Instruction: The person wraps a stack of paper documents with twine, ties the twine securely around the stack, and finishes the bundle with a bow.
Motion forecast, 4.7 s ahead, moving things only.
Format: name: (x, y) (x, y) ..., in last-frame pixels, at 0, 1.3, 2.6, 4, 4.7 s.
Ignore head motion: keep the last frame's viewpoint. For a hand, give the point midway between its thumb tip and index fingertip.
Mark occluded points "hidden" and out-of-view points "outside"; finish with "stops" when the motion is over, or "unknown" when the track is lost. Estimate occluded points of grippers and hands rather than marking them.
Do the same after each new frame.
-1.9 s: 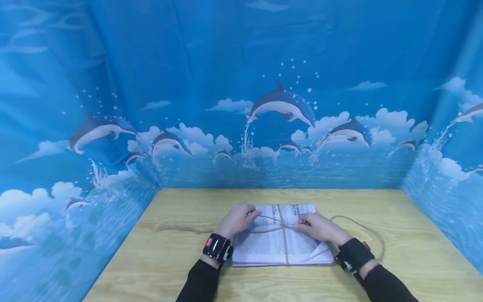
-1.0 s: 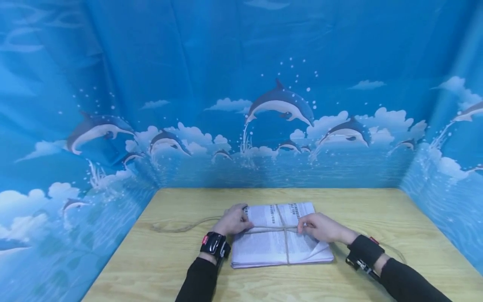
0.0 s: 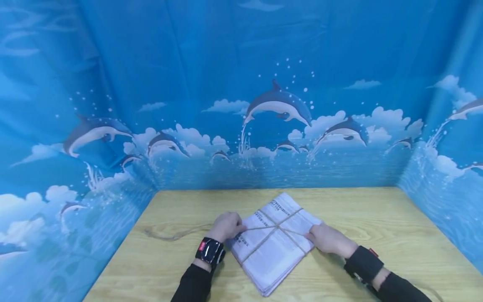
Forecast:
stack of printed papers: (274, 240) (268, 230) (271, 234) stops
left hand: (241, 232) (238, 224) (237, 228) (231, 190) (262, 198)
right hand: (307, 240) (294, 215) (296, 216) (298, 184) (271, 197)

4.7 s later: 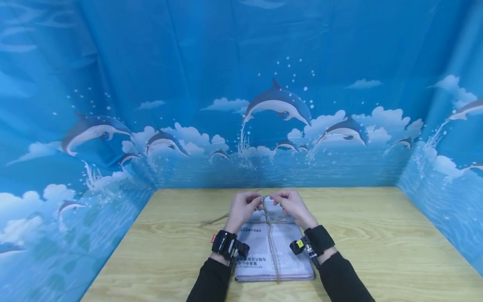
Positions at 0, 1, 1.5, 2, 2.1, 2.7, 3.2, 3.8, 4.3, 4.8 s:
left hand: (261, 197) (262, 196) (260, 211) (262, 199) (261, 199) (261, 198) (241, 193) (219, 205) (202, 222) (197, 230)
right hand: (270, 196) (270, 196) (274, 191) (276, 193) (276, 193) (270, 192) (282, 186) (302, 185) (310, 191) (313, 195)

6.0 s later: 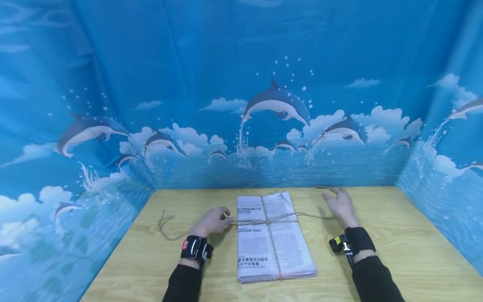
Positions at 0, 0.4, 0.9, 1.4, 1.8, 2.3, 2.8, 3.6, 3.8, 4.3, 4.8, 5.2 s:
brown jute twine: (268, 221) (268, 221) (273, 224) (276, 227) stops
left hand: (230, 219) (242, 229) (247, 227) (246, 228) (246, 226) (259, 208) (267, 200) stops
right hand: (320, 191) (289, 218) (300, 223) (302, 223) (303, 223) (303, 224) (311, 218) (297, 203) (287, 214) (306, 192) (334, 173) (310, 159)

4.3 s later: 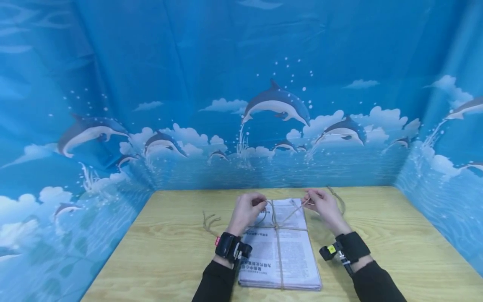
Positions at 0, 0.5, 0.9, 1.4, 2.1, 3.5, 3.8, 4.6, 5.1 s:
left hand: (266, 201) (267, 201) (268, 201) (269, 201) (268, 202) (265, 198) (259, 210) (251, 208) (242, 200)
right hand: (306, 192) (333, 172) (309, 159) (269, 183) (270, 202) (271, 199) (271, 199) (272, 200) (275, 198)

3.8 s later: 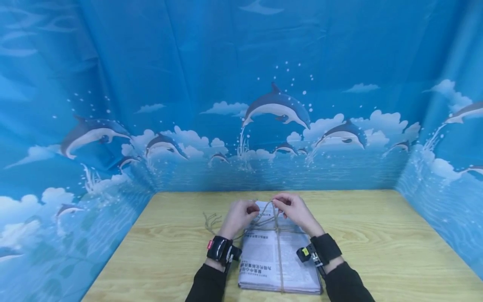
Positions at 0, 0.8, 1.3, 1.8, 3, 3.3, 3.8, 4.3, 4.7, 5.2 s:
left hand: (259, 212) (252, 211) (242, 202) (250, 204) (271, 216) (268, 202) stops
right hand: (271, 201) (272, 202) (275, 200) (275, 200) (274, 202) (272, 203) (273, 210) (276, 257) (282, 245) (302, 231)

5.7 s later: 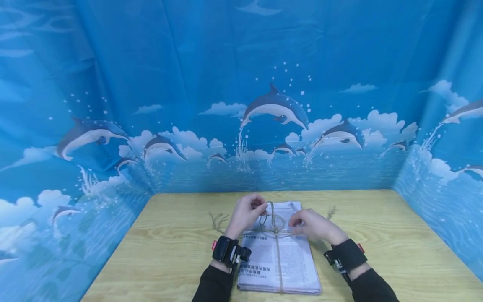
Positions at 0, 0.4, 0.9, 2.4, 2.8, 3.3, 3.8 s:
right hand: (288, 230) (274, 239) (282, 245) (276, 230) (279, 228) (276, 224) (274, 223)

